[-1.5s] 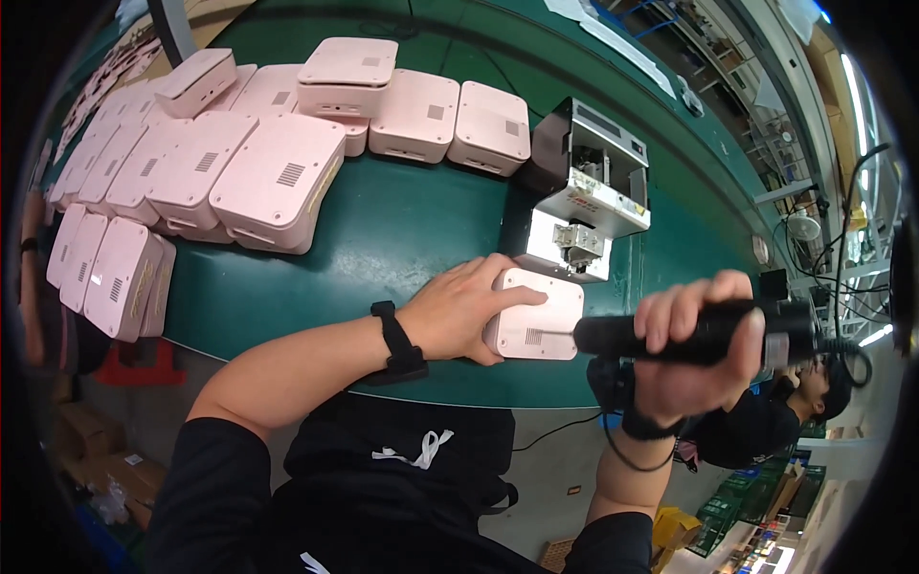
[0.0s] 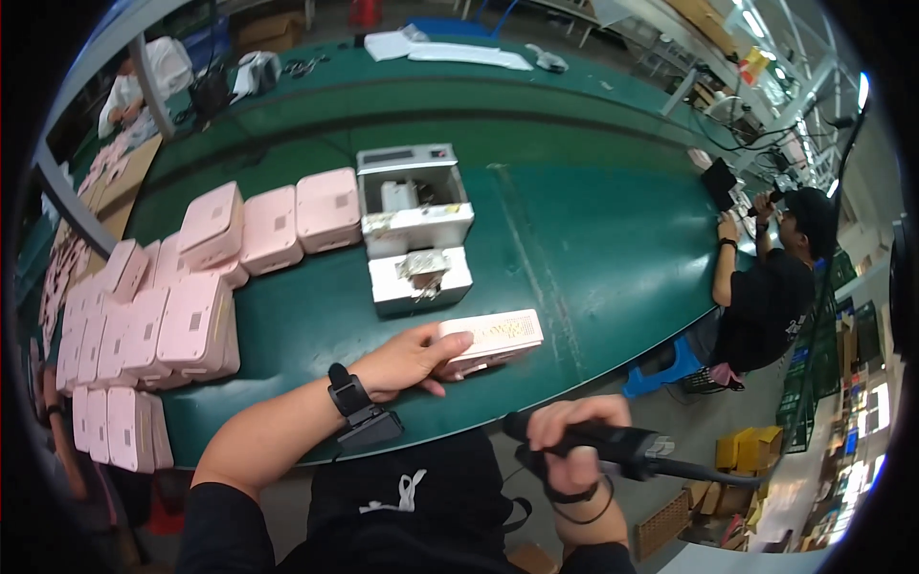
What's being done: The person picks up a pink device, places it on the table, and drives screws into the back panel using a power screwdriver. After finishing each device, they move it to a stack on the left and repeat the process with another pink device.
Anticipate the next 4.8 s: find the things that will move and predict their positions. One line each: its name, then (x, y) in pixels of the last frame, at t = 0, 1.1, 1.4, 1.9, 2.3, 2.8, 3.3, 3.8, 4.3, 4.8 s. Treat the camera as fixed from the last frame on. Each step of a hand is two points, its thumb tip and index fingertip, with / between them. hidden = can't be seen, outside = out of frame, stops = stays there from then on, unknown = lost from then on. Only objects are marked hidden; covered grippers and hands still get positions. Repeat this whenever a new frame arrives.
black power screwdriver: (592, 439) (561, 370) (567, 364) (536, 240) (482, 214) (479, 247) (480, 246) (474, 221) (441, 257) (473, 239)
pink device: (488, 342) (598, 237) (598, 237) hidden hidden hidden hidden hidden hidden hidden
pink device: (197, 321) (225, 322) (379, 362) (394, 357) (397, 355) (399, 353) (403, 357) stops
left hand: (472, 339)/(470, 336) (242, 381)/(230, 330) (365, 428)/(387, 380) (373, 409)/(381, 331) (380, 408)/(381, 330) (381, 407)/(382, 328) (384, 408)/(390, 340) (388, 411)/(390, 341) (388, 413)/(392, 340) (394, 408)/(400, 341)
right hand: (580, 454)/(581, 412) (572, 353)/(562, 341) (579, 333)/(568, 327) (583, 181)/(539, 184) (498, 146)/(470, 165) (483, 198)/(467, 211) (489, 199)/(470, 208) (501, 157)/(466, 177) (452, 211)/(433, 220) (502, 182)/(466, 194)

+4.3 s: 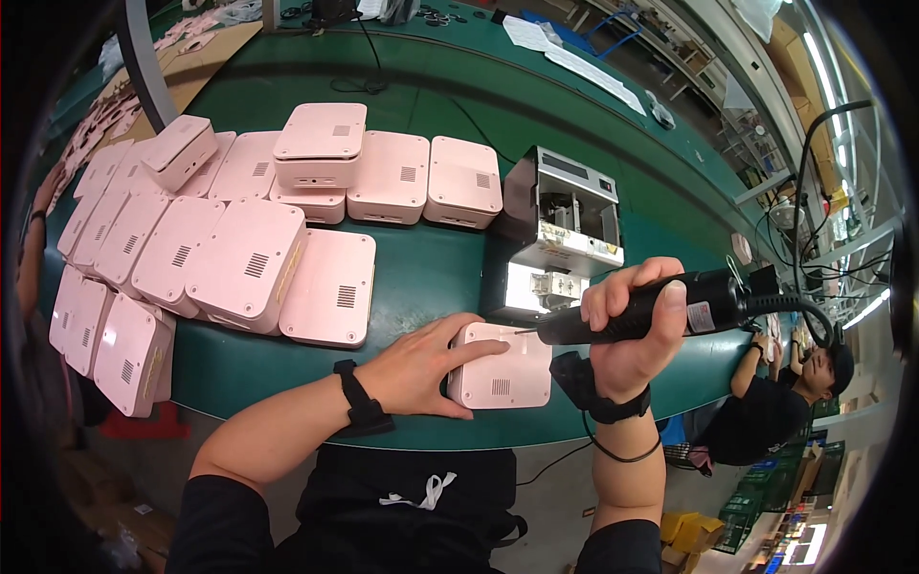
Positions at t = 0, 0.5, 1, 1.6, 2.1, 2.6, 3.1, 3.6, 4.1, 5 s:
black power screwdriver: (643, 310) (680, 310) (680, 303) (647, 313) (695, 287) (691, 368) (667, 381) (685, 284) (699, 315) (665, 352)
pink device: (501, 366) (507, 364) (537, 365) (536, 366) (509, 358) (502, 354) stops
left hand: (466, 413)/(507, 346) (474, 410)/(512, 349) (506, 405)/(543, 348) (502, 403)/(542, 352) (472, 401)/(509, 344) (463, 395)/(501, 336) stops
right hand: (678, 281)/(641, 271) (726, 282)/(686, 269) (722, 266)/(682, 259) (664, 297)/(628, 279) (728, 249)/(698, 243) (732, 342)/(695, 331) (686, 374)/(660, 349) (717, 247)/(684, 242) (754, 279)/(710, 269) (728, 311)/(674, 305)

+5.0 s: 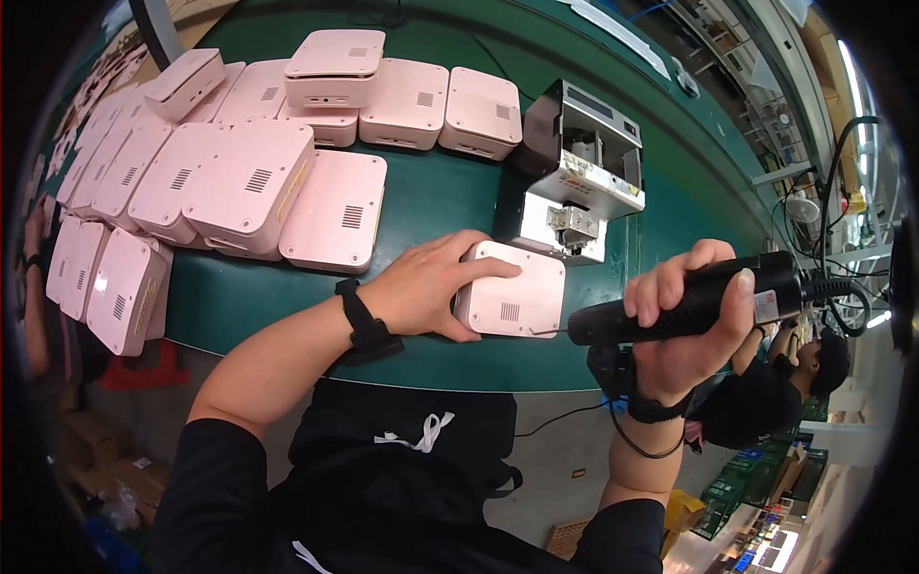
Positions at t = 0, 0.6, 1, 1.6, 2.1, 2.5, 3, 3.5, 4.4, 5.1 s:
black power screwdriver: (686, 303) (671, 297) (657, 363) (664, 303) (695, 226) (669, 331) (585, 365) (554, 390) (624, 446) (709, 414)
pink device: (513, 291) (507, 292) (502, 287) (509, 286) (506, 290) (501, 291) (488, 291) (493, 293) (620, 344) (676, 346)
left hand: (470, 333)/(513, 272) (469, 334)/(514, 273) (470, 335)/(512, 276) (471, 338)/(516, 279) (472, 338)/(514, 279) (475, 333)/(519, 275) (476, 331)/(516, 280) (478, 328)/(521, 282) (521, 334)/(526, 304) (507, 357)/(558, 307)
right hand: (754, 269)/(699, 253) (730, 267)/(677, 253) (718, 373)/(670, 324) (731, 295)/(667, 272) (753, 192)/(709, 181) (777, 342)/(700, 284) (646, 445)/(612, 326) (589, 494)/(588, 369) (603, 473)/(616, 423) (741, 431)/(719, 394)

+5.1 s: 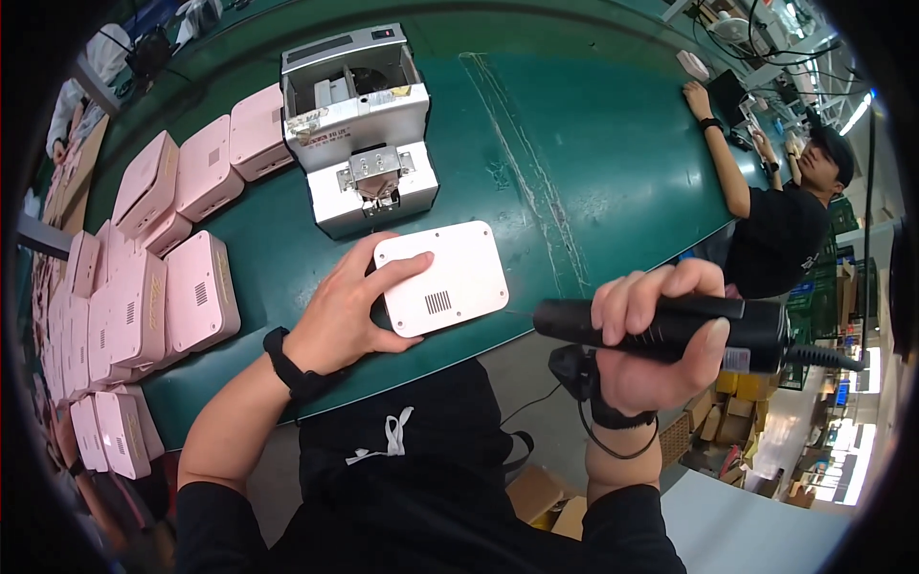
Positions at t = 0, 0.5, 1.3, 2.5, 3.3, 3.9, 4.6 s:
black power screwdriver: (663, 326) (648, 256) (705, 406) (566, 255) (477, 125) (473, 183) (499, 134)
pink device: (439, 278) (413, 264) (489, 282) (728, 133) hidden hidden hidden
pink device: (200, 291) (200, 291) (200, 291) (348, 337) (354, 299) stops
left hand: (408, 339)/(426, 263) (409, 341)/(429, 265) (448, 277)/(451, 258) (323, 405)/(357, 351) (356, 358)/(353, 275) stops
right hand: (729, 338)/(674, 284) (696, 225)/(641, 212) (785, 424)/(741, 381) (586, 214)/(568, 205) (484, 34)/(455, 66) (495, 123)/(468, 134) (517, 51)/(475, 71)

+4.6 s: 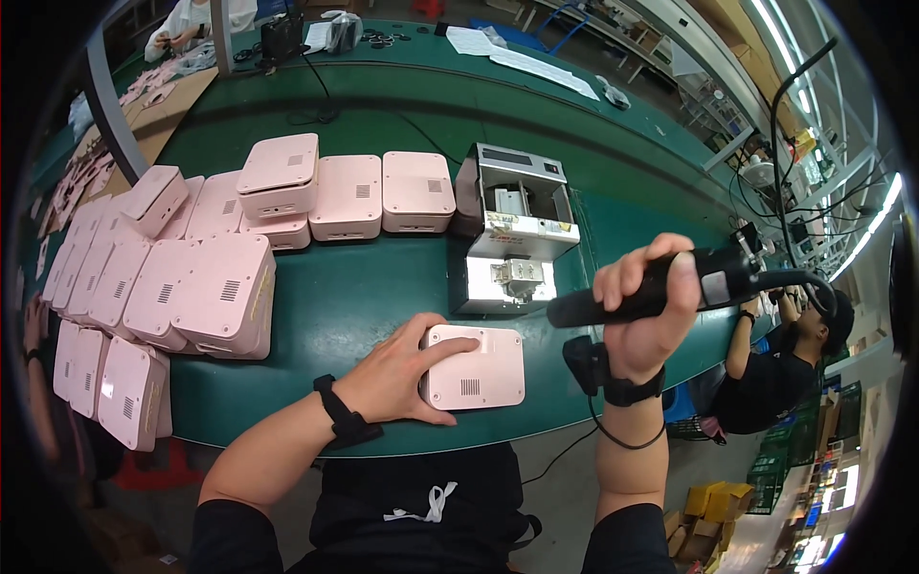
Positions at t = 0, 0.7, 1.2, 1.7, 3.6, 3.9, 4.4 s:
black power screwdriver: (653, 290) (614, 287) (602, 288) (598, 288) (631, 277) (633, 241) (647, 339)
pink device: (474, 367) (471, 366) (470, 364) (475, 366) (465, 358) (465, 352) (463, 349)
left hand: (448, 416)/(475, 345) (450, 411)/(479, 344) (446, 412)/(480, 344) (447, 410)/(479, 344) (442, 400)/(475, 336) (441, 393)/(470, 329) (438, 393)/(468, 329)
right hand: (678, 252)/(648, 249) (642, 247)/(604, 244) (632, 256)/(594, 253) (605, 261)/(578, 259) (648, 225)/(606, 226) (662, 198)/(629, 200) (688, 305)/(644, 300)

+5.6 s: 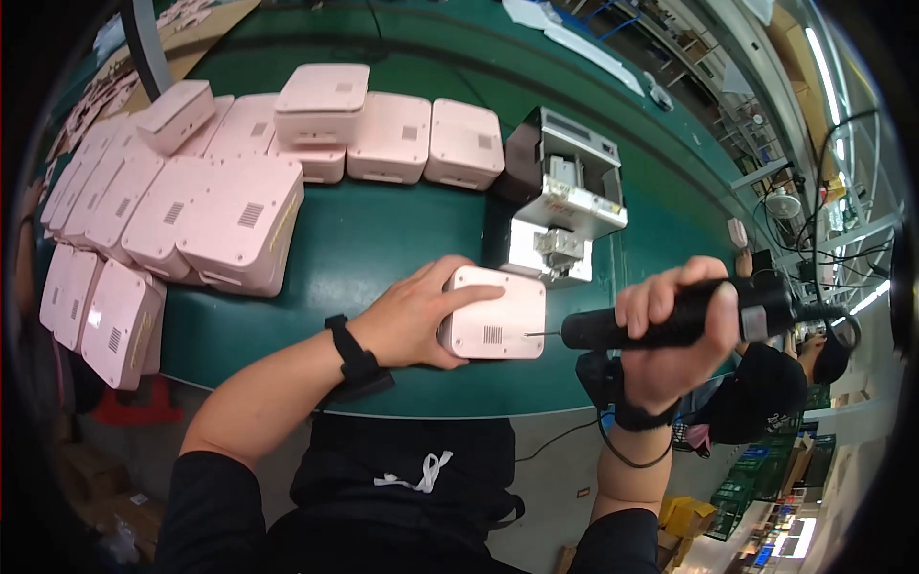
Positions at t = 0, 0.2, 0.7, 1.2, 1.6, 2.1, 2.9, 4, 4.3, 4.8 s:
black power screwdriver: (679, 316) (663, 356) (637, 358) (690, 261) (664, 337) (596, 377) (594, 469) (633, 467) (633, 425) (635, 420)
pink device: (495, 313) (491, 313) (491, 314) (495, 317) (493, 312) (495, 313) (524, 331) (713, 283) stops
pink device: (243, 215) (243, 215) (243, 215) (243, 215) (243, 215) (243, 215) (243, 215) (243, 215) (243, 218) (437, 350)
left hand: (459, 356)/(500, 294) (457, 354)/(497, 293) (457, 356)/(498, 294) (459, 360)/(500, 298) (462, 357)/(500, 293) (469, 358)/(503, 295) (454, 368)/(479, 299) (358, 243)/(348, 150) (275, 272)/(261, 185) (409, 389)/(468, 352)
right hand: (730, 282)/(686, 268) (732, 343)/(677, 312) (693, 354)/(642, 323) (739, 231)/(700, 218) (747, 316)/(684, 285) (669, 427)/(618, 329) (548, 457)/(577, 421) (621, 471)/(621, 433) (654, 419)/(637, 396) (662, 414)/(645, 392)

